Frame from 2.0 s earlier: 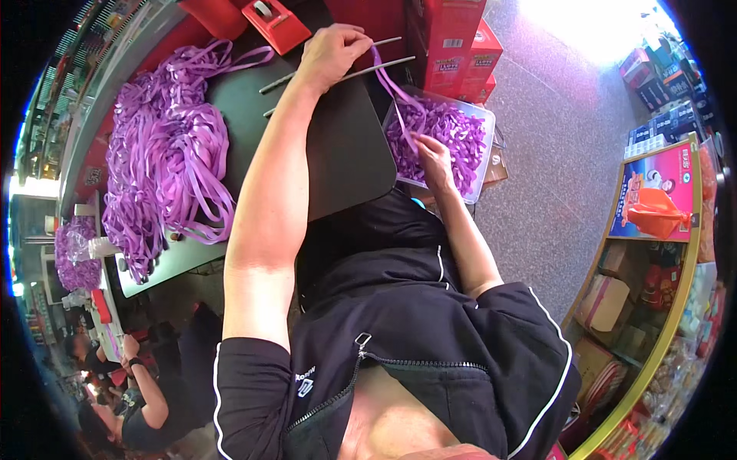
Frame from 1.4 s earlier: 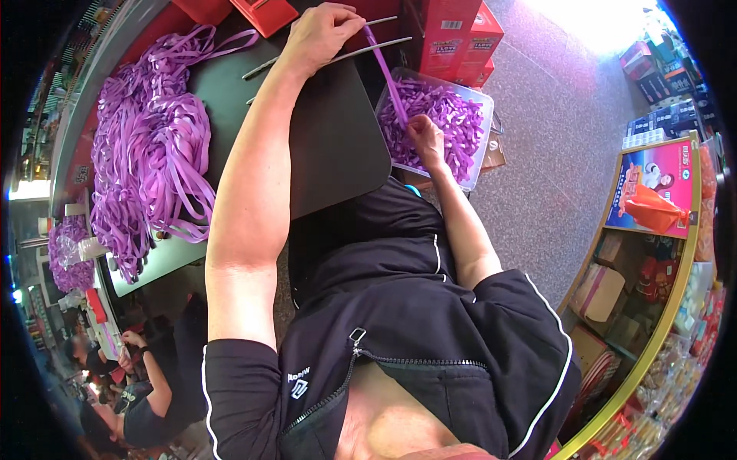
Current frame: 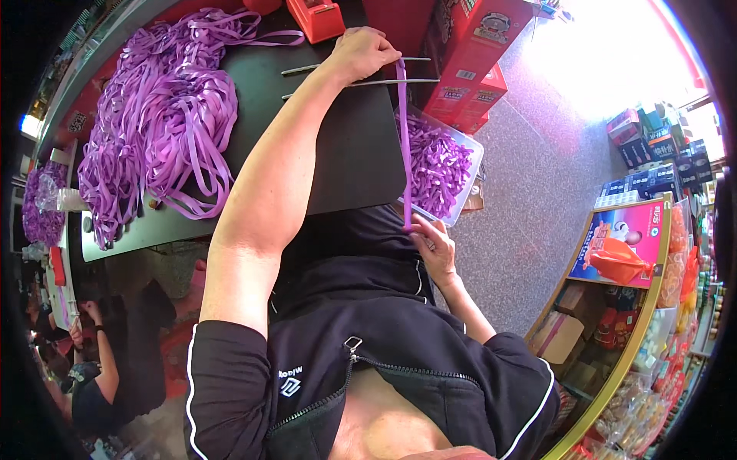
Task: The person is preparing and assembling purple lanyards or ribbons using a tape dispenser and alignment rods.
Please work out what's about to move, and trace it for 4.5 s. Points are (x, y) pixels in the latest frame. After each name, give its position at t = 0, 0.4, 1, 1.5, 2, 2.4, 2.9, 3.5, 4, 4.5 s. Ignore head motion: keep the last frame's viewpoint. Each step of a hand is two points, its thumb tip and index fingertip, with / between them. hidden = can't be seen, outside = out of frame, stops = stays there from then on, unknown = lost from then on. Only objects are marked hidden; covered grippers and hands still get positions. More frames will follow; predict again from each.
purple ribbon: (404, 144) (405, 145) (444, 113) (411, 30) (397, 60) (404, 80) (412, 112) (403, 46) (407, 70) (404, 77)
left hand: (397, 56)/(388, 57) (401, 57)/(393, 56) (403, 58)/(394, 55) (404, 57)/(397, 56) (385, 65)/(387, 58) stops
right hand: (413, 237)/(415, 215) (415, 239)/(413, 227) (533, 192)/(507, 141) outside (406, 11)/(393, 9) (417, 123)/(406, 113) (465, 174)/(440, 148) outside (423, 53)/(413, 38) (447, 102)/(427, 87)

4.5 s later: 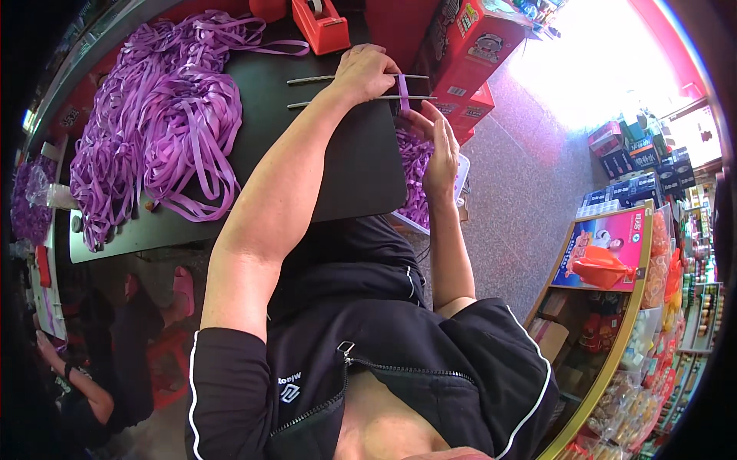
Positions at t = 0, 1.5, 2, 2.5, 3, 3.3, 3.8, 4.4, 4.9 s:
left hand: (389, 80)/(395, 72) (369, 47)/(394, 67) (369, 46)/(398, 68) (368, 45)/(397, 65) (366, 45)/(406, 46) (362, 48)/(403, 44) (362, 48)/(401, 45) (358, 49)/(400, 46) (351, 51)/(400, 50)
right hand: (444, 119)/(425, 103) outside/(354, 2) (333, 7)/(340, 13) (349, 9)/(354, 14) (349, 24)/(351, 27) (348, 24)/(349, 28) (348, 20)/(349, 28) (350, 24)/(350, 32) (356, 27)/(360, 31)

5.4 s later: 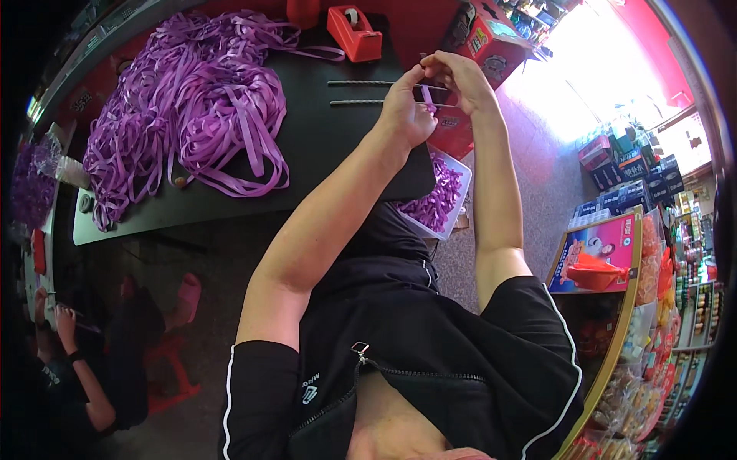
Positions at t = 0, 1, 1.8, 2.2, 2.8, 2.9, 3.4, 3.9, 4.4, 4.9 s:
left hand: (418, 64)/(430, 67) (420, 75)/(425, 77) (411, 69)/(419, 72) stops
right hand: (436, 52)/(424, 60) (439, 89)/(432, 86) (422, 96)/(425, 102) (418, 98)/(428, 101) (423, 105)/(406, 97) (422, 103)/(405, 94) (419, 107)/(405, 100) (429, 105)/(417, 102) (429, 106)/(416, 100) (428, 107)/(407, 99)

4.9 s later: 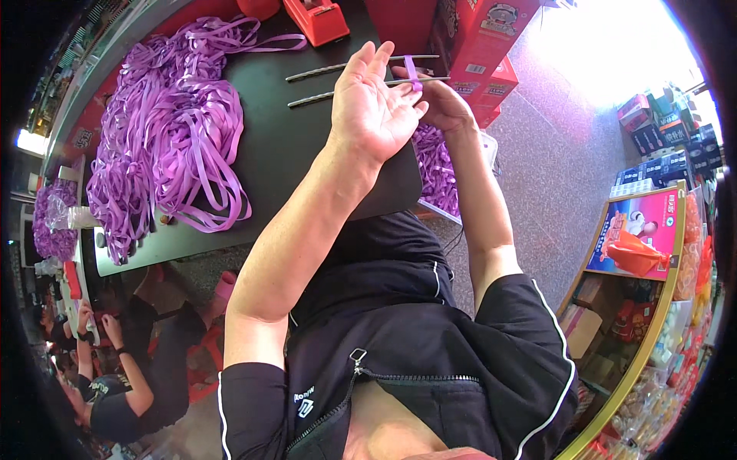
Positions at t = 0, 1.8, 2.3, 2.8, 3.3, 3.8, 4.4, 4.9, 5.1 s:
right hand: (425, 78)/(400, 71) (437, 56)/(417, 72) (442, 65)/(440, 71) (442, 65)/(440, 71) (440, 62)/(434, 73) (427, 73)/(421, 77) (403, 76)/(395, 75) (417, 63)/(433, 63) (413, 68)/(427, 65)

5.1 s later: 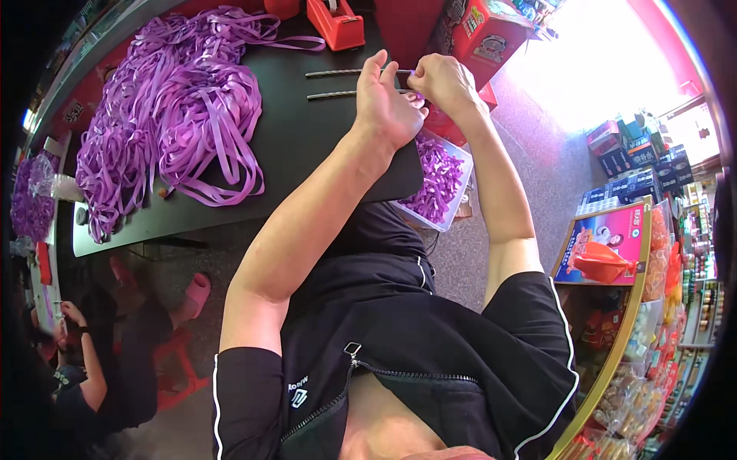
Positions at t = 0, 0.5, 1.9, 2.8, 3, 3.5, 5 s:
purple ribbon: (415, 83) (417, 87) (415, 82) (476, 132) hidden hidden hidden
left hand: (381, 53)/(399, 66) (382, 52)/(398, 64) (402, 55)/(411, 67) (378, 132)/(360, 96) (392, 152)/(391, 107) outside (286, 304)/(290, 301)
right hand: (413, 82)/(424, 81) (416, 76)/(424, 78) (431, 60)/(434, 71) (477, 113)/(474, 114) (446, 130)/(441, 131) (481, 73)/(477, 64) (262, 250)/(247, 245)

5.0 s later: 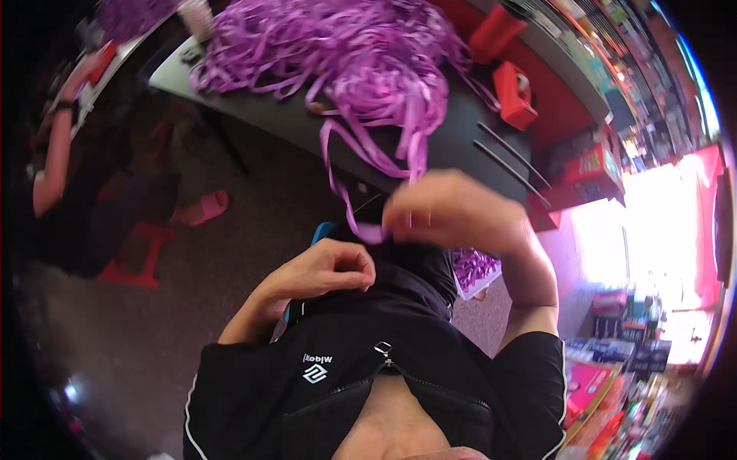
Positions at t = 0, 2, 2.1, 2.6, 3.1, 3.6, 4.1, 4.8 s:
purple ribbon: (351, 213) (531, 188) (522, 184) (522, 181) (512, 187) (510, 187) (496, 191) (492, 199)
left hand: (367, 281)/(368, 281) (546, 185)/(540, 178) (542, 180)/(537, 173) (534, 164)/(531, 158) (528, 171)/(525, 166) (530, 172)/(527, 167) (530, 169)/(525, 162) (529, 165)/(525, 158)
right hand: (405, 229)/(395, 216) (548, 200)/(539, 196) (544, 195)/(535, 191) (529, 183)/(521, 178) (522, 185)/(522, 177) (508, 185)/(508, 180) (467, 219)/(469, 213) (457, 232)/(458, 230)

